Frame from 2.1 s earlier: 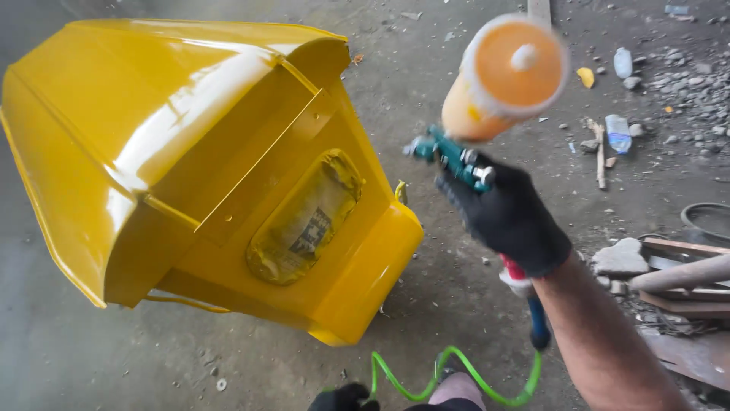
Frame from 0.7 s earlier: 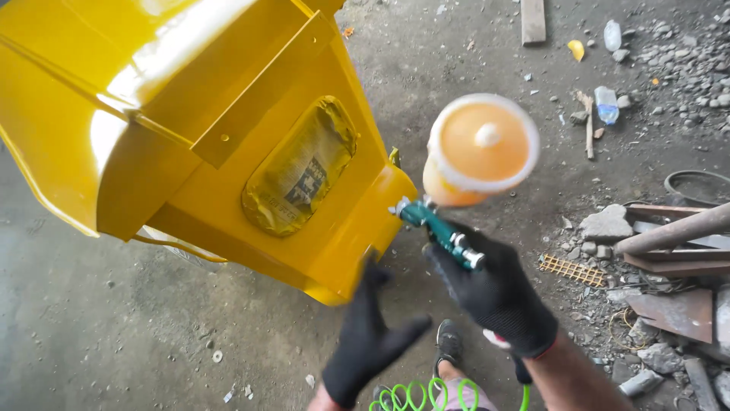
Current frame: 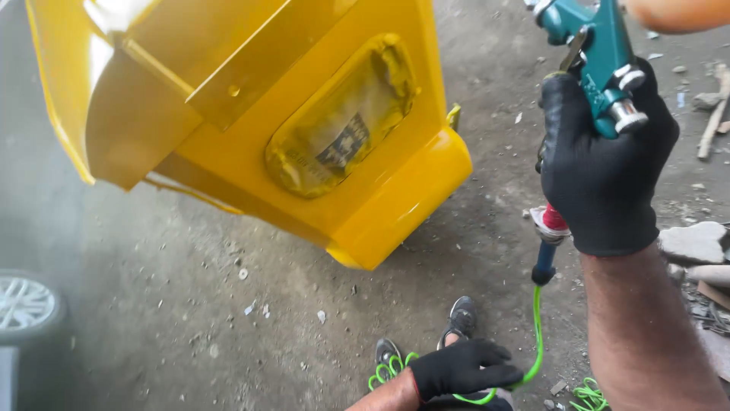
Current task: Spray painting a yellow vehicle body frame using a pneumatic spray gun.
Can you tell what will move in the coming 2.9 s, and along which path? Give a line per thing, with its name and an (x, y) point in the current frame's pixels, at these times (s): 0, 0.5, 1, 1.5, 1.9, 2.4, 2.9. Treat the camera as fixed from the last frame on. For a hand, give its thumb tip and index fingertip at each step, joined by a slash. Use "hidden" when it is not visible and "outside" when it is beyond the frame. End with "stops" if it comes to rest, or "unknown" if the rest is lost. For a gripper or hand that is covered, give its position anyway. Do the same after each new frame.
teal spray gun with paint cup: (599, 51) (358, 294) (597, 43) (603, 43) (535, 123) (557, 108) (319, 293)
green coiled air hose: (490, 396) outside (453, 371) (464, 326) (450, 362) (434, 321) (360, 378)
left hand: (505, 386)/(507, 378) outside/(411, 406) unknown
right hand: (562, 90)/(572, 82) (366, 324)/(362, 291) (554, 82)/(563, 64) (561, 83)/(565, 63) (513, 141)/(511, 140) (507, 151)/(513, 109) (312, 319)/(312, 295)

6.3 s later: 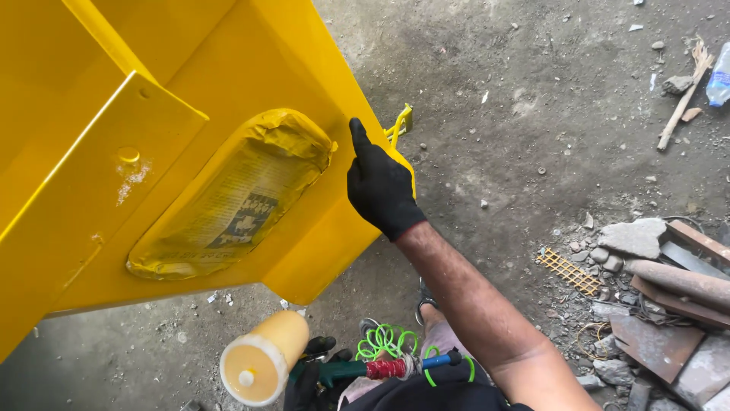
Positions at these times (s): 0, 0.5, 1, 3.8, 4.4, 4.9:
teal spray gun with paint cup: hidden hidden (310, 358) (645, 66) (565, 197) (519, 145)
green coiled air hose: hidden hidden (388, 342) (728, 274) (693, 284) (576, 297)
right hand: (357, 166)/(355, 122) (350, 158)/(349, 111) (373, 260)/(382, 251) (656, 108)/(630, 76) (580, 222)/(557, 201) (509, 171)/(511, 175)

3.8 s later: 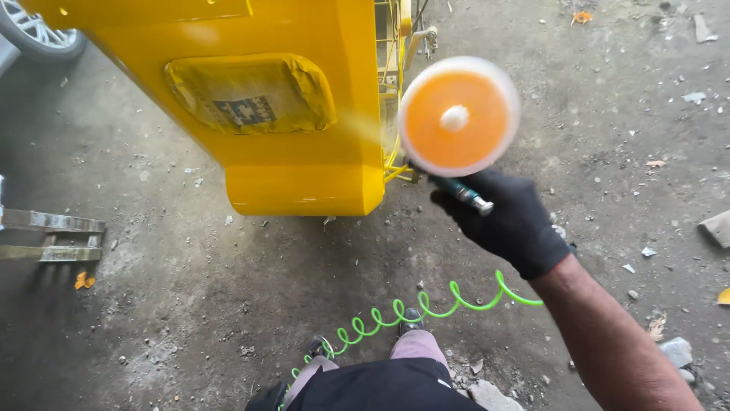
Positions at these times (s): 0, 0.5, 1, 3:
teal spray gun with paint cup: (447, 177) (398, 245) (423, 216) (329, 248)
green coiled air hose: (399, 312) (412, 349) (371, 334) (236, 305)
left hand: (286, 388)/(291, 390) (267, 371)/(266, 380) (239, 361)/(236, 370) (176, 317)/(175, 323)
right hand: (438, 202)/(439, 177) (391, 263)/(394, 245) (404, 224)/(406, 231) (306, 251)/(318, 247)

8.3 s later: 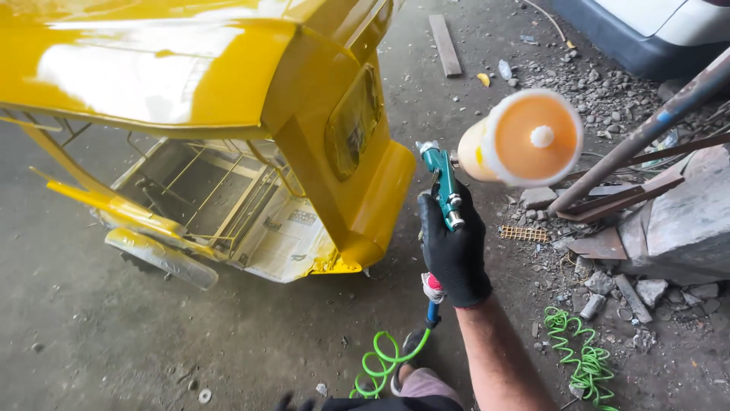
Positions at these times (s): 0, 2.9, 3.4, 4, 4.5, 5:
teal spray gun with paint cup: (447, 177) (362, 101) (312, 143) (302, 254) (307, 293) (264, 266)
green coiled air hose: (382, 356) (305, 235) (238, 271) (251, 362) (225, 368) (211, 363)
right hand: (427, 198)/(441, 176) (349, 89)/(355, 96) (303, 158)/(311, 154) (276, 270)/(285, 265) (285, 298)/(292, 299) (238, 277)/(246, 275)

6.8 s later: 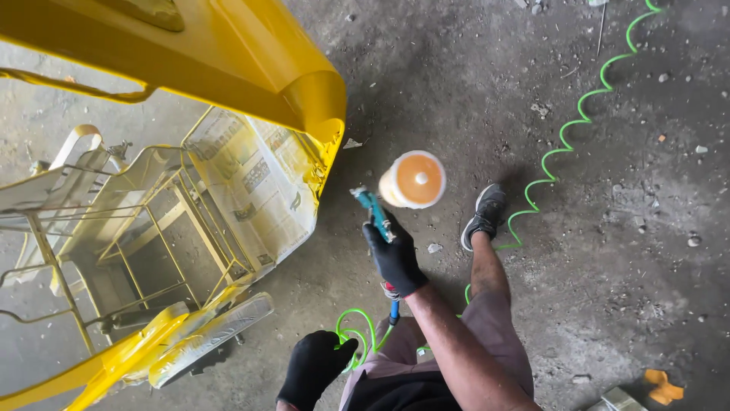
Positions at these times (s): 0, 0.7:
teal spray gun with paint cup: (376, 209) (415, 130)
green coiled air hose: (359, 322) (403, 290)
left hand: (354, 343)/(338, 355) (390, 329)/(367, 335)
right hand: (367, 227)/(372, 213) (403, 156)/(405, 145)

